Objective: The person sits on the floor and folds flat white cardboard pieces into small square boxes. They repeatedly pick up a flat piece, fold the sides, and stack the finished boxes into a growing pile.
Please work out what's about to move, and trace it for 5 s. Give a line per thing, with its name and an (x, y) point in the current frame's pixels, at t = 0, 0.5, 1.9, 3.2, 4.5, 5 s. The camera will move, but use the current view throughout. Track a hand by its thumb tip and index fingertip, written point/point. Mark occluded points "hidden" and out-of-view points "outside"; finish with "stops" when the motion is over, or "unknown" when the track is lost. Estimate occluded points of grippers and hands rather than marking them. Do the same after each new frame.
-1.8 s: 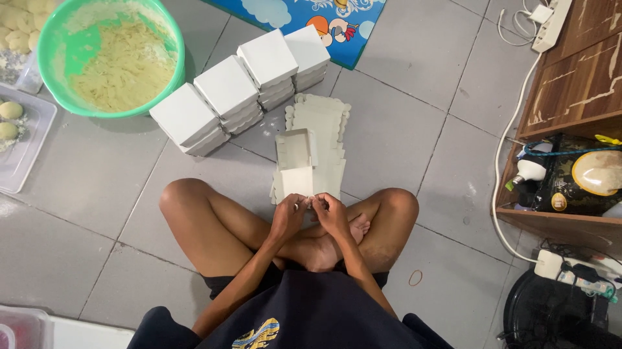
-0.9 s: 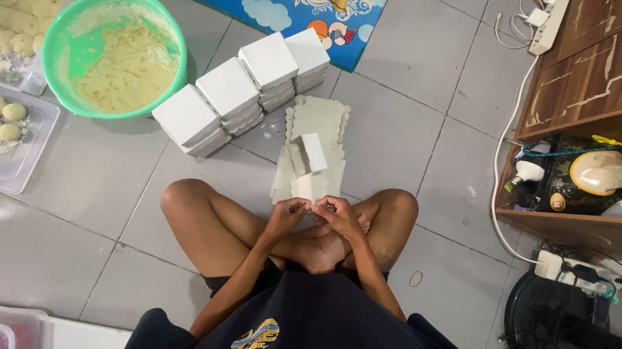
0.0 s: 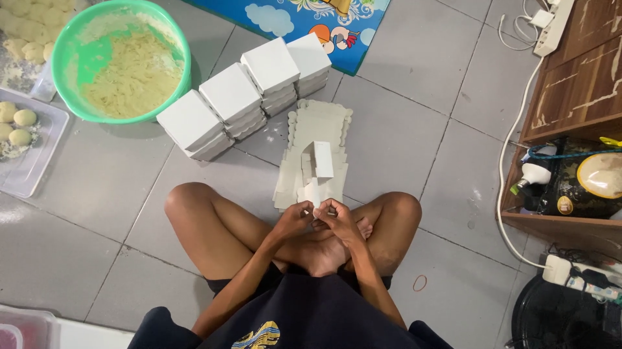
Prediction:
white cardboard box: (317, 177) (307, 192) (312, 193) (307, 205) (309, 181) (290, 184)
left hand: (313, 214)/(317, 213) (313, 210)/(317, 209) (294, 198)/(289, 182) (294, 197)/(289, 197) (295, 184)/(293, 175) (284, 168)/(281, 166)
right hand: (309, 212)/(315, 211) (324, 205)/(325, 203) (341, 179)/(338, 174) (315, 198)/(326, 197) (308, 185)/(328, 179) (302, 187)/(307, 170)

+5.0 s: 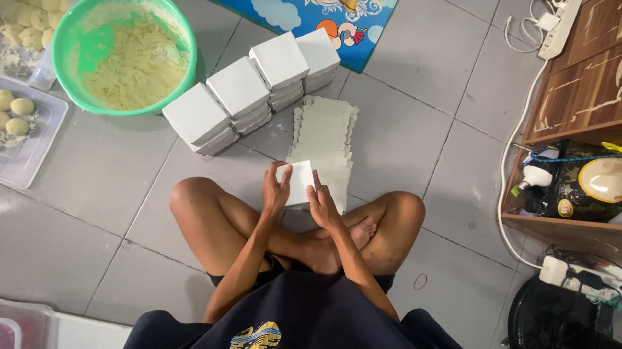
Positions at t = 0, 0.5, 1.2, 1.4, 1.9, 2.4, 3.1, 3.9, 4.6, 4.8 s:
white cardboard box: (296, 182) (293, 186) (320, 38) (319, 44) (322, 49) stops
white cardboard box: (323, 150) (323, 150) (323, 150) (323, 150) (323, 150) (321, 158) (328, 160) (321, 159) stops
left hand: (292, 166)/(288, 163) (274, 171)/(280, 168) (248, 169)/(254, 170) (249, 169)/(255, 169) (258, 171)/(261, 169) (292, 189)/(285, 176) (296, 180)/(287, 169) (298, 184)/(281, 168) (299, 188)/(292, 171) (298, 186)/(288, 171)
right hand: (309, 185)/(314, 169) (307, 185)/(309, 166) (342, 26)/(342, 24) (336, 32)/(336, 36) (359, 110)/(367, 105) (326, 195)/(348, 181) (350, 188)/(347, 184) (329, 193)/(347, 181) (332, 190)/(346, 181) (336, 186)/(343, 179)

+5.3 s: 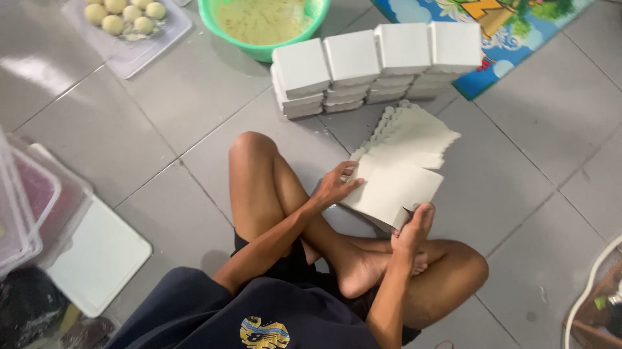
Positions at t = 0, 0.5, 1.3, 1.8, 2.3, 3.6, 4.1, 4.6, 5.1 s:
white cardboard box: (400, 170) (387, 165) (386, 162) (386, 162) (388, 161) (404, 165) (401, 165) stops
left hand: (363, 181)/(355, 163) (355, 178)/(343, 148) (374, 215)/(373, 177) (378, 210)/(380, 200) (370, 186)/(360, 183) (381, 206)/(383, 198) (374, 209)/(383, 199) stops
right hand: (428, 202)/(417, 207) (395, 209)/(416, 208) (394, 200)/(395, 199) (388, 198)/(392, 193) (382, 201)/(382, 207) (386, 200)/(383, 209) (388, 201)/(384, 208) (384, 201)/(382, 207) (380, 201)/(385, 207)

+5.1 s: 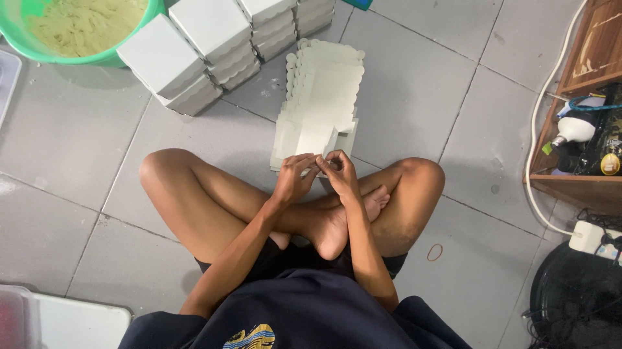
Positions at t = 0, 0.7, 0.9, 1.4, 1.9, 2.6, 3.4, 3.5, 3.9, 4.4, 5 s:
white cardboard box: (321, 116) (307, 139) (295, 146) (283, 130) (281, 145) (290, 151) (292, 152) (292, 152) (289, 154) (301, 146) (314, 148)
left hand: (319, 169)/(318, 158) (312, 189)/(317, 188) (328, 191)/(326, 189) (307, 151)/(309, 146) (302, 146)/(306, 145) (320, 153)/(319, 152) (320, 160)/(327, 154) (322, 164)/(329, 154) (317, 159)/(325, 155) (325, 181)/(330, 185) (274, 152)/(274, 134)
right hand: (318, 159)/(326, 161) (351, 166)/(346, 155) (345, 153)/(334, 145) (304, 176)/(308, 170) (323, 158)/(324, 159) (331, 154)/(332, 156) (324, 158)/(327, 162) (323, 157)/(328, 162) (326, 157)/(331, 161) (354, 148)/(347, 138) (332, 166)/(343, 144)

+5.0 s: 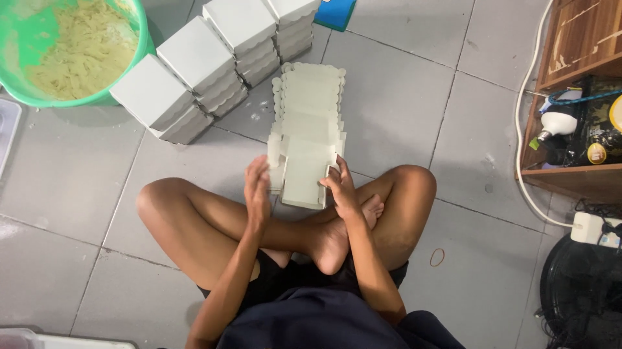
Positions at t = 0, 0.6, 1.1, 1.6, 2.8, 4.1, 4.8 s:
left hand: (264, 172)/(264, 155) (279, 159)/(289, 153) (280, 159)/(283, 153) (284, 170)/(282, 172) (284, 156)/(280, 158) (289, 175)/(288, 174) (277, 169)/(260, 155)
right hand: (324, 180)/(333, 158) (325, 161)/(319, 158) (322, 168)/(320, 158) (316, 174)/(310, 168) (333, 156)/(320, 161) (335, 159)/(326, 163) (317, 169)/(323, 160)

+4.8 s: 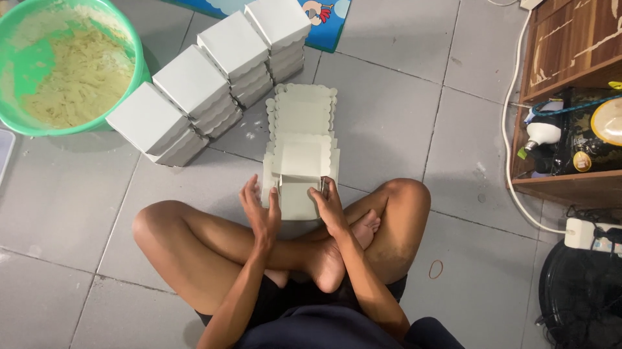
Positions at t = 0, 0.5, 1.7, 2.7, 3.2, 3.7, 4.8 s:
white cardboard box: (300, 177) (283, 175) (277, 176) (287, 175) stops
left hand: (273, 190)/(255, 177) (302, 194)/(299, 193) (293, 192)/(291, 191) (295, 193)/(296, 190) (297, 195)/(300, 194) (295, 195)/(299, 194) (295, 188)/(298, 191)
right hand: (312, 188)/(318, 179) (298, 199)/(301, 183) (301, 193)/(301, 178) (305, 194)/(305, 199) stops

